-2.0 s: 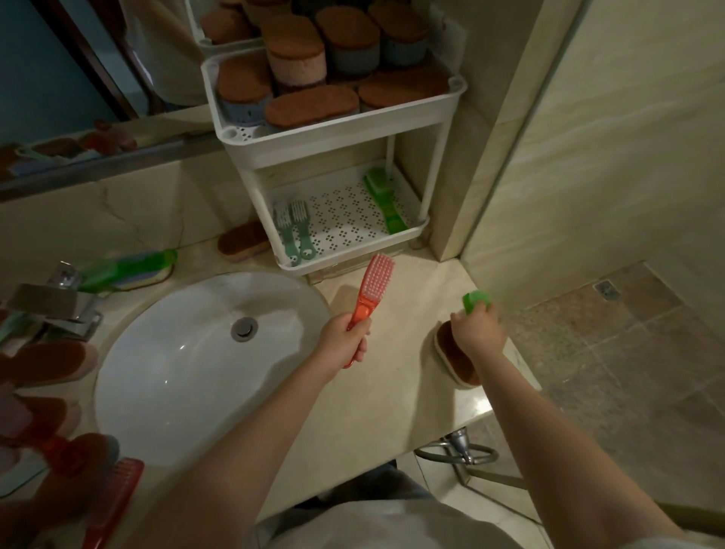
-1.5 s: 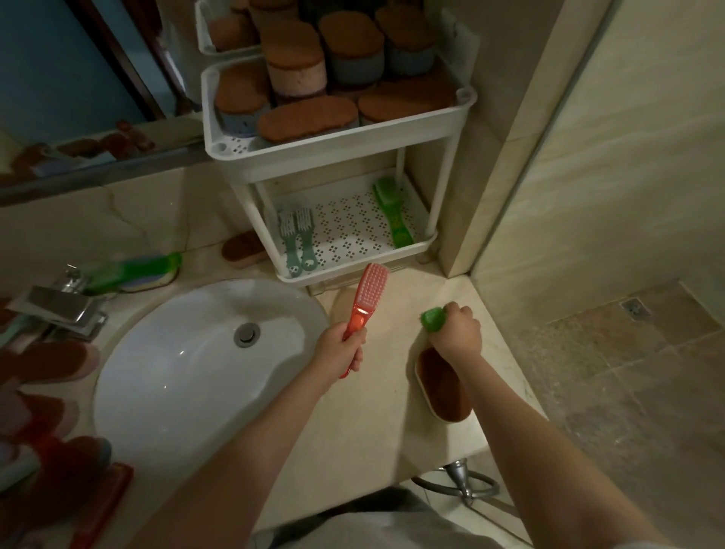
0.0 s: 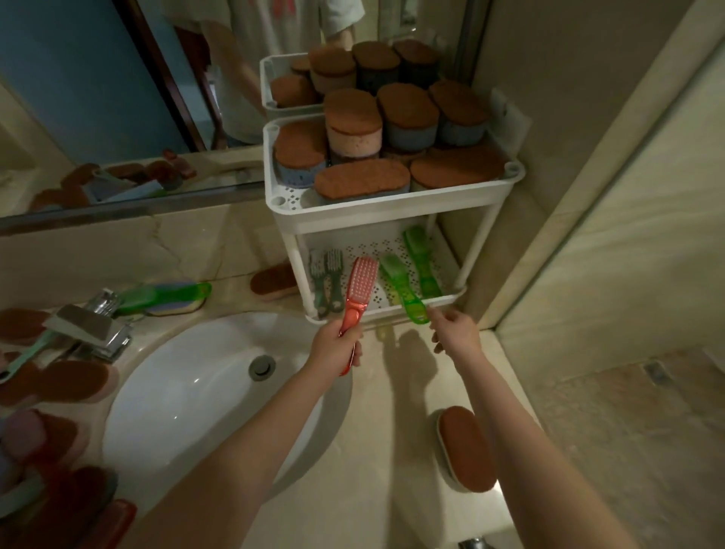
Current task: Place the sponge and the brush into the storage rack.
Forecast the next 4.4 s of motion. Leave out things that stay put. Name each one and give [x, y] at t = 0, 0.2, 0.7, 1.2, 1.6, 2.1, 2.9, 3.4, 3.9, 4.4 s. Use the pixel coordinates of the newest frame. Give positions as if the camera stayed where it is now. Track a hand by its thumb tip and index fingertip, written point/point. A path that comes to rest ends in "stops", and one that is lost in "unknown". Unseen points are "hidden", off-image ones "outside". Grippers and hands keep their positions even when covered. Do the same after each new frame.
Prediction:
red scrub brush: [355, 309] [352, 310] [343, 308] [359, 291] [375, 287] [386, 269] stops
green scrub brush: [403, 290] [401, 285] [405, 263] stops
yellow sponge with brown top: [466, 449] [466, 449] [466, 449] [466, 449] [466, 449] [466, 449] [466, 449] [421, 444] [249, 393] [144, 342]
left hand: [360, 329]/[360, 335] [358, 328]/[359, 335] [345, 313]/[350, 325] [369, 299]/[373, 296] [355, 308]/[359, 309] [318, 315]/[322, 319] [364, 349]/[364, 347] [385, 424]/[378, 402] [278, 384]/[271, 378] [173, 344]/[166, 339]
right hand: [429, 305]/[431, 328] [421, 307]/[421, 323] [432, 294]/[434, 293] [390, 320]/[390, 342] [390, 310]/[391, 324] [398, 292]/[400, 295] [429, 338]/[445, 333] [411, 399]/[428, 390] [269, 343]/[288, 346] [240, 296]/[263, 272]

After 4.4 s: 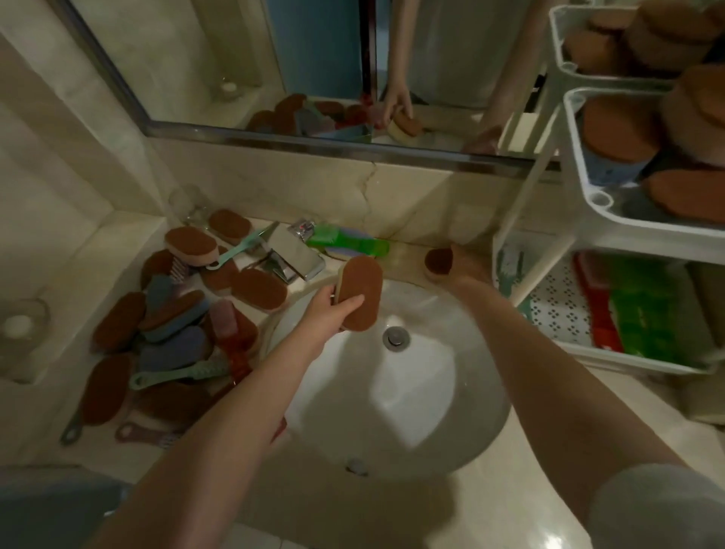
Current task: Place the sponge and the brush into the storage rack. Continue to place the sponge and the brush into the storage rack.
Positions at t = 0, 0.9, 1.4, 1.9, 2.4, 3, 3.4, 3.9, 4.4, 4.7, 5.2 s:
yellow sponge with brown top: [359, 293] [372, 269] [424, 197] [625, 98] [659, 97] [638, 107] stops
pink sponge with brown top: [444, 263] [415, 259] [485, 180] [713, 112] outside outside outside outside outside stops
mint green brush: [181, 374] [181, 374] [181, 374] [181, 374] [181, 374] [181, 374] [181, 374] [181, 374] [181, 374] [181, 374] [214, 362]
left hand: [361, 297]/[351, 288] [370, 267]/[357, 244] [451, 211]/[420, 174] [610, 83]/[560, 76] [673, 63]/[608, 75] [722, 88]/[678, 60] outside outside [521, 233]/[506, 223] [300, 297]/[303, 294] [177, 376]/[180, 368]
right hand: [420, 270]/[446, 252] [408, 254]/[429, 252] [485, 168]/[510, 174] outside outside outside outside outside [562, 272]/[553, 259] [351, 313]/[347, 304] [229, 380]/[252, 374]

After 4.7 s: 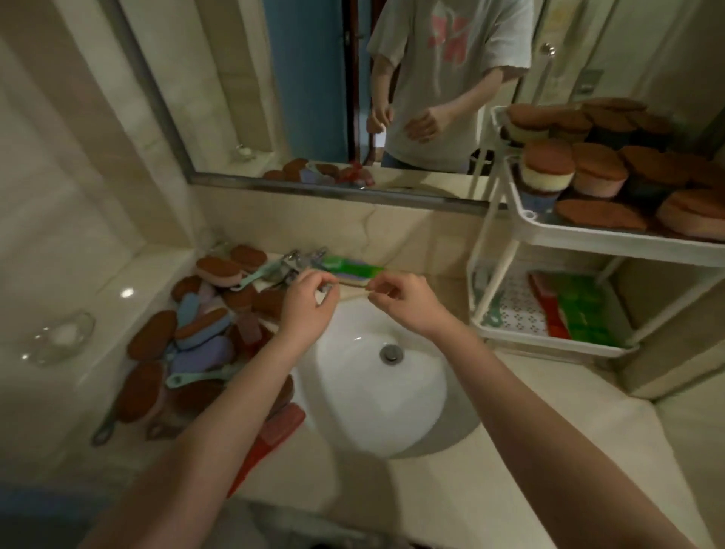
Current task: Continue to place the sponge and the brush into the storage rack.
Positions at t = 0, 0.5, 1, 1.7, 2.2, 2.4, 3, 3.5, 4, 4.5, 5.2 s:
mint green brush: [202, 376] [224, 373] [219, 375] [221, 372] [274, 305] [330, 299] [494, 334] [536, 310] [531, 315] [553, 322] [515, 302]
red scrub brush: [252, 336] [252, 336] [250, 342] [250, 324] [313, 286] [371, 291] [544, 339] [592, 311] stops
left hand: [334, 286]/[335, 286] [218, 366]/[218, 363] [192, 374]/[183, 376] [184, 380]/[173, 382] [262, 341]/[255, 340] [319, 336]/[311, 334] [479, 369]/[476, 365] [530, 343]/[527, 338] [528, 345]/[526, 340] [551, 355]/[547, 348] [490, 307]/[477, 294]
right hand: [372, 296]/[368, 291] [263, 369]/[280, 366] [253, 367]/[264, 363] [246, 347]/[258, 343] [307, 316]/[315, 318] [364, 324]/[370, 325] [537, 373]/[543, 373] [606, 331]/[604, 331] [616, 329]/[616, 329] [557, 331]/[555, 336] [534, 304]/[530, 311]

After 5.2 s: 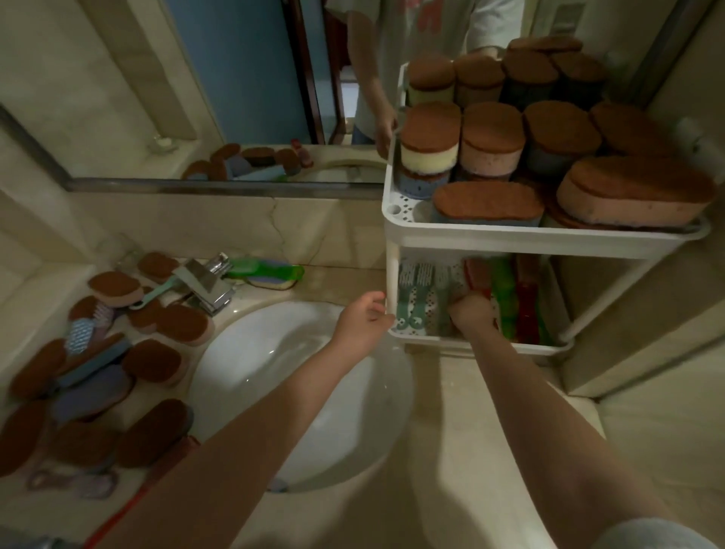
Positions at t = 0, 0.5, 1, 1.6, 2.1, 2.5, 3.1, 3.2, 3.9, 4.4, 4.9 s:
blue sponge with brown top: [155, 432] [155, 432] [155, 432] [154, 434] [170, 399] [168, 348] [253, 261] [284, 240] [498, 155] [490, 179] [484, 184]
blue sponge with brown top: [85, 445] [85, 445] [85, 445] [81, 449] [99, 445] [90, 392] [181, 278] [209, 258] [375, 173] [379, 164] [402, 161]
left hand: [392, 314]/[383, 298] [379, 323]/[374, 311] [222, 370]/[221, 359] [78, 463]/[73, 420] [93, 467]/[104, 413] [91, 388]/[95, 376] [173, 266]/[185, 253] [203, 243]/[208, 233] [375, 163]/[365, 155] [374, 152]/[363, 147] [399, 149]/[387, 139]
right hand: [460, 300]/[459, 307] [426, 310]/[431, 305] [261, 373]/[267, 375] [123, 452]/[169, 387] [141, 400]/[169, 376] [141, 345]/[168, 340] [233, 256]/[222, 243] [271, 234]/[257, 226] [482, 164]/[513, 125] [478, 188]/[492, 139] [489, 174]/[492, 131]

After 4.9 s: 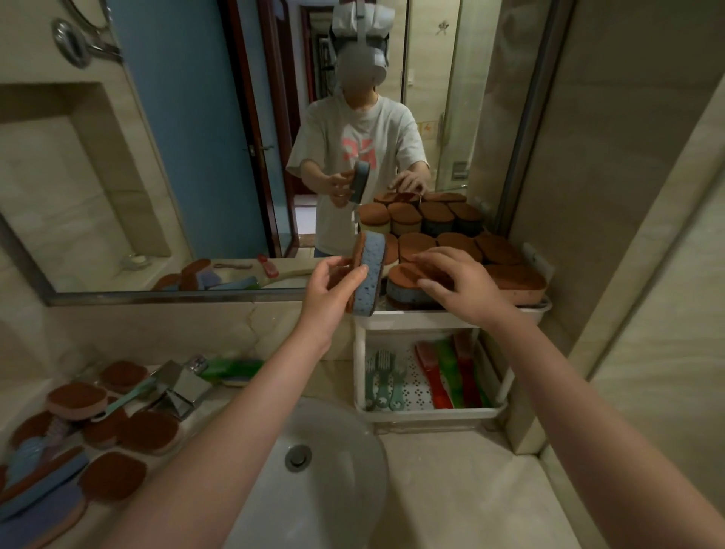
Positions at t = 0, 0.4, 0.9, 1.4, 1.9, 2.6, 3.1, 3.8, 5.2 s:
blue sponge with brown top: [366, 273] [436, 257] [517, 231] [500, 238] stops
red scrub brush: outside outside outside outside outside outside outside outside [229, 461]
mauve brush with white bristles: outside outside outside outside outside outside outside outside [157, 482]
left hand: [362, 265]/[354, 259] [434, 249]/[421, 222] [460, 252]/[453, 240] [456, 254]/[454, 251] [386, 267]/[384, 254] [70, 488]/[74, 479] outside outside [223, 438]/[212, 438]
right hand: [419, 278]/[417, 253] [460, 256]/[453, 237] [510, 243]/[537, 236] [492, 254]/[518, 236] [412, 282]/[428, 268] [141, 485]/[151, 474] outside outside/[131, 535] [238, 459]/[233, 467]

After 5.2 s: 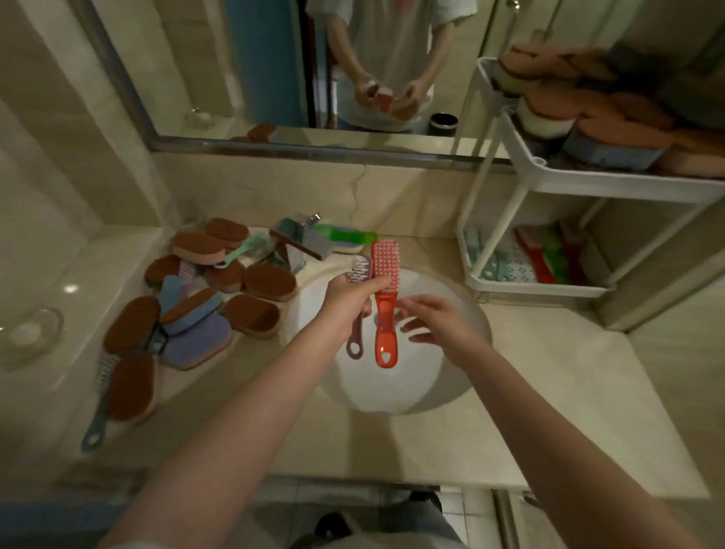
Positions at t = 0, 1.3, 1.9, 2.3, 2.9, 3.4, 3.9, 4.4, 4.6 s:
red scrub brush: [386, 302] [561, 250] [553, 248] [553, 248] [553, 248] [553, 248] [553, 248] [553, 248] hidden
mauve brush with white bristles: [358, 306] [527, 263] [525, 272] [538, 265] [526, 257] [522, 253] [518, 259] [518, 259] hidden
left hand: [387, 281]/[378, 281] [542, 241]/[537, 242] [537, 246]/[534, 249] [547, 240]/[552, 241] [501, 254]/[501, 256] [489, 257]/[488, 260] [422, 272]/[424, 271] [277, 290]/[265, 282] [262, 317]/[248, 291]
right hand: [401, 300]/[394, 307] [574, 277]/[577, 278] [570, 269]/[576, 277] [551, 287]/[550, 292] [526, 264]/[541, 277] [535, 259]/[533, 266] [456, 279]/[456, 284] [317, 279]/[318, 278] [279, 288]/[275, 271]

